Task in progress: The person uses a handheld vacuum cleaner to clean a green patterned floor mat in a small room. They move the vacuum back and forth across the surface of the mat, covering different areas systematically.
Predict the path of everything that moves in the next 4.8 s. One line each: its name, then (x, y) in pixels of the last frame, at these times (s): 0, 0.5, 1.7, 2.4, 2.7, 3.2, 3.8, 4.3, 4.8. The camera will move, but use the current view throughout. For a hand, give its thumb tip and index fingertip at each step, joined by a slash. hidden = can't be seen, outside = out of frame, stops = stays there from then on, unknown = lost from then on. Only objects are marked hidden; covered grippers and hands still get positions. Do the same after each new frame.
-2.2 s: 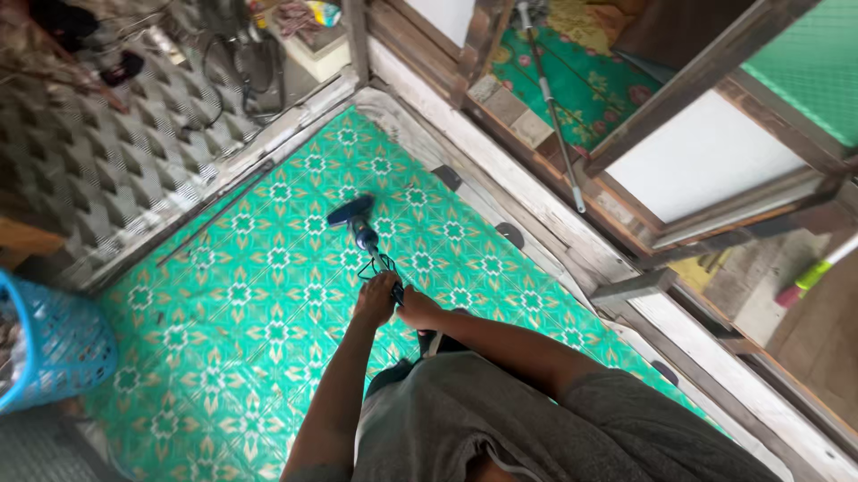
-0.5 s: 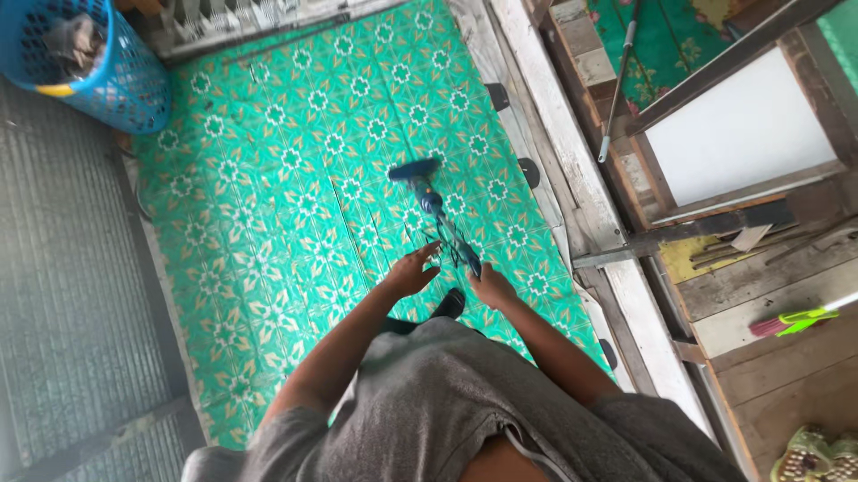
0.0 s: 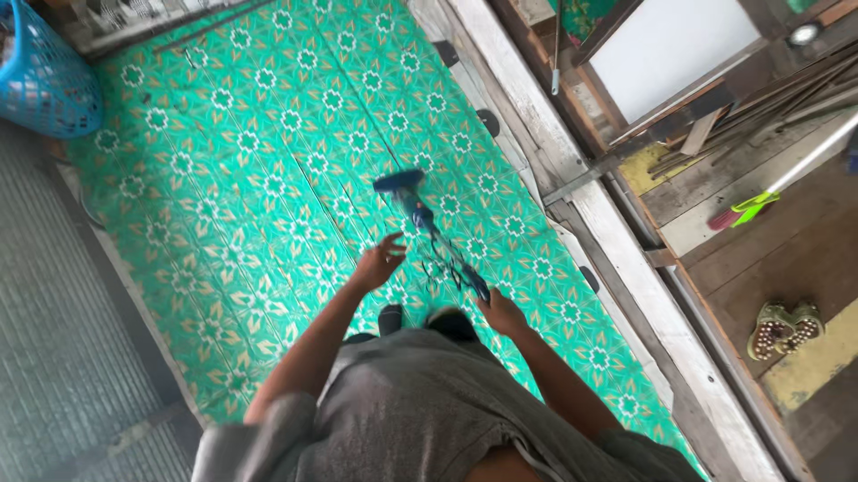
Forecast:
blue corded stick vacuum cleaner: (422, 217) (465, 257) (386, 199) (303, 88) (308, 97) (375, 169) (458, 268) (496, 300) (457, 278)
left hand: (405, 261)/(402, 236) (438, 289)/(434, 266) (353, 301)/(350, 287) (272, 207)/(270, 200) (269, 213)/(268, 206) (344, 248)/(348, 238) (475, 303)/(481, 293) (543, 339)/(547, 330) (473, 348)/(473, 337)
right hand: (475, 301)/(490, 301) (525, 344)/(539, 344) (443, 255)/(459, 253) (339, 104)/(358, 110) (349, 117)/(371, 116) (437, 213)/(455, 205) (530, 358)/(543, 354) (588, 399)/(599, 396) (541, 360)/(554, 355)

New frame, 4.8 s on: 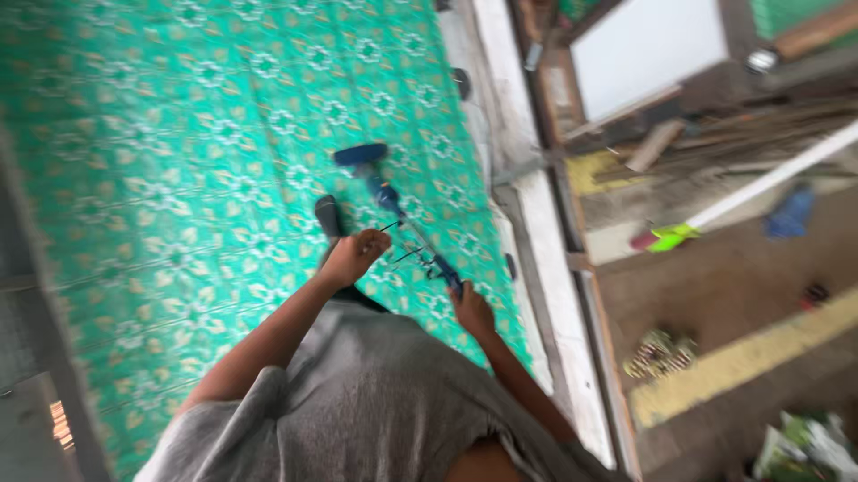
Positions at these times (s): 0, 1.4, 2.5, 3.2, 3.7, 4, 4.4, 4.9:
blue corded stick vacuum cleaner: (387, 198) outside (324, 135) (379, 224) (373, 212) (341, 190) (313, 144) (299, 39)
left hand: (381, 246)/(384, 239) (188, 14)/(192, 14) (261, 153)/(269, 147) (357, 241)/(365, 237) (355, 266)/(360, 259) (296, 270)/(303, 262) (242, 197)/(249, 190) (216, 108)/(222, 102)
right hand: (447, 291)/(461, 292) outside (374, 213)/(387, 201) (418, 314)/(433, 300) (413, 292)/(424, 279) (388, 267)/(400, 253) (366, 212)/(380, 202) (352, 93)/(367, 89)

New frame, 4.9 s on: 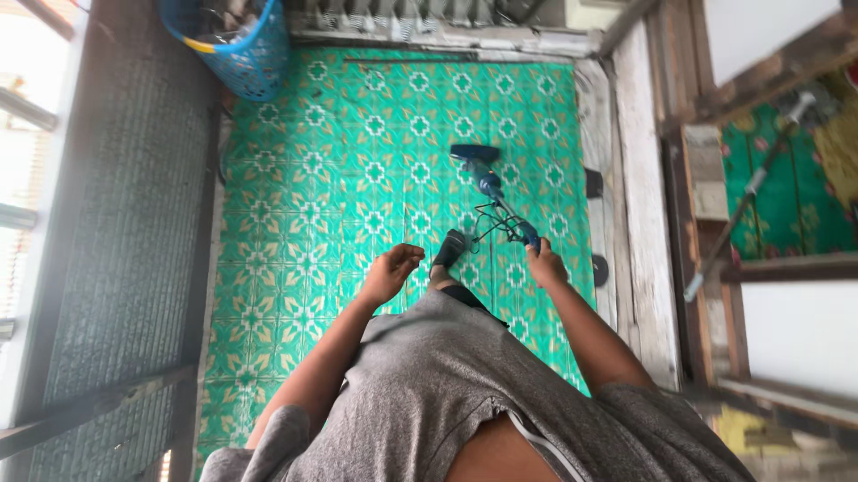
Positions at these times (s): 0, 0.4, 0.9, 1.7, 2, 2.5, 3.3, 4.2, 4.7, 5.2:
blue corded stick vacuum cleaner: (489, 185) (483, 127) (488, 169) (487, 361) (514, 393) (533, 393) (481, 267) (471, 99) (480, 113) (505, 197)
left hand: (416, 258)/(420, 250) (409, 194)/(411, 188) (422, 230)/(425, 224) (477, 411)/(480, 401) (528, 472)/(529, 458) (536, 479)/(537, 471) (447, 334)/(449, 328) (453, 135)/(453, 148) (626, 80)/(626, 90) (648, 333)/(656, 333)
right hand: (527, 245)/(540, 239) (511, 171)/(522, 172) (517, 222)/(531, 220) (524, 463)/(538, 445) outside outside (518, 351)/(529, 339) (496, 144)/(507, 147) (517, 156)/(526, 158) (534, 263)/(550, 255)

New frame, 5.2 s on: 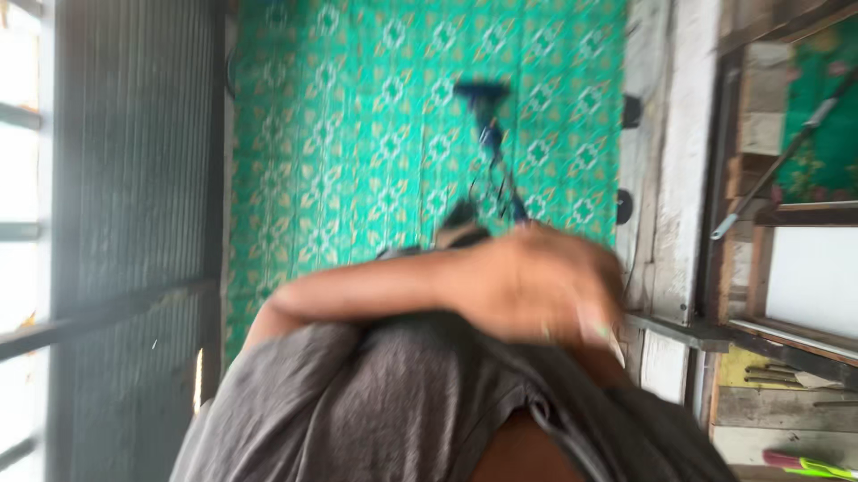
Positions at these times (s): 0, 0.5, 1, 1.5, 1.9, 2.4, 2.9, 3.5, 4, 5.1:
blue corded stick vacuum cleaner: (491, 138) (492, 280) (496, 324) (485, 235) (478, 128) outside outside (469, 80) (483, 205) (467, 163)
left hand: (579, 324)/(590, 324) (478, 351)/(480, 344) (501, 397)/(502, 390) (461, 321)/(462, 315) (434, 211)/(436, 205) (419, 81)/(421, 81) (398, 1)/(403, 1) (457, 144)/(461, 145) (507, 257)/(506, 258) (445, 218)/(448, 216)
right hand: (517, 213)/(536, 204) (519, 368)/(535, 353) (536, 426)/(549, 399) (524, 329)/(535, 306) (513, 213)/(526, 194) (491, 39)/(505, 26) outside (491, 181)/(508, 166) (506, 325)/(518, 308) (495, 269)/(508, 255)

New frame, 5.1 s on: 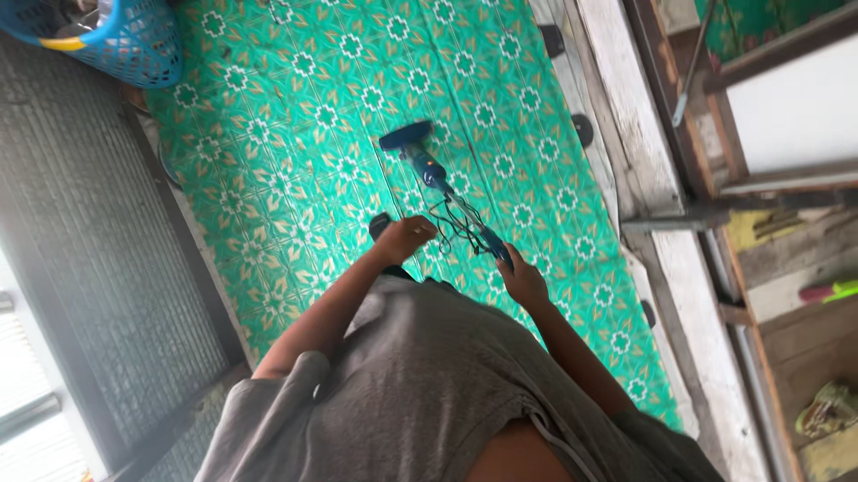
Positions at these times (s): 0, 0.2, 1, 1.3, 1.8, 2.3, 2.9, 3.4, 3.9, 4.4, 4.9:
blue corded stick vacuum cleaner: (433, 175) (412, 148) outside outside (377, 66) (425, 201) (490, 241) (490, 240) (458, 191) (377, 90) (325, 58)
left hand: (431, 234)/(433, 231) (393, 212)/(400, 205) (310, 87)/(318, 87) (300, 74)/(308, 78) (356, 145)/(362, 145) (451, 273)/(454, 252) (534, 336)/(540, 327) (540, 321)/(550, 309) (511, 253)/(517, 244) (429, 149)/(422, 138) (385, 95)/(396, 103)
right hand: (499, 262)/(507, 244) (474, 221)/(485, 202) (379, 39)/(391, 26) (381, 41)/(392, 34) (426, 133)/(438, 120) (478, 277)/(487, 258) (556, 347)/(561, 339) (555, 325)/(567, 325) (525, 247)/(542, 256) (446, 153)/(447, 163) (397, 115)/(403, 117)

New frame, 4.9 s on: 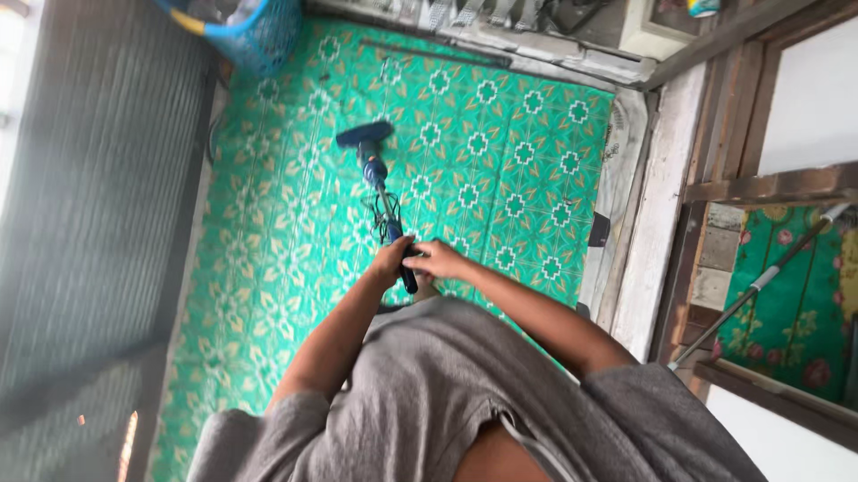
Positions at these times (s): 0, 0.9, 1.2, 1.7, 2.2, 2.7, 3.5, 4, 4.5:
blue corded stick vacuum cleaner: (375, 173) (378, 312) (362, 387) (366, 448) outside (381, 407) (373, 255) (395, 175) (406, 172)
left hand: (410, 236)/(416, 246) (380, 380)/(372, 386) (355, 454)/(344, 465) outside outside outside (377, 332)/(367, 339) (409, 242)/(398, 252) (436, 217)/(428, 230)
right hand: (407, 270)/(413, 268) (432, 407)/(436, 397) (436, 473)/(432, 463) outside outside outside (450, 355)/(453, 348) (422, 266)/(426, 259) (434, 265)/(443, 255)

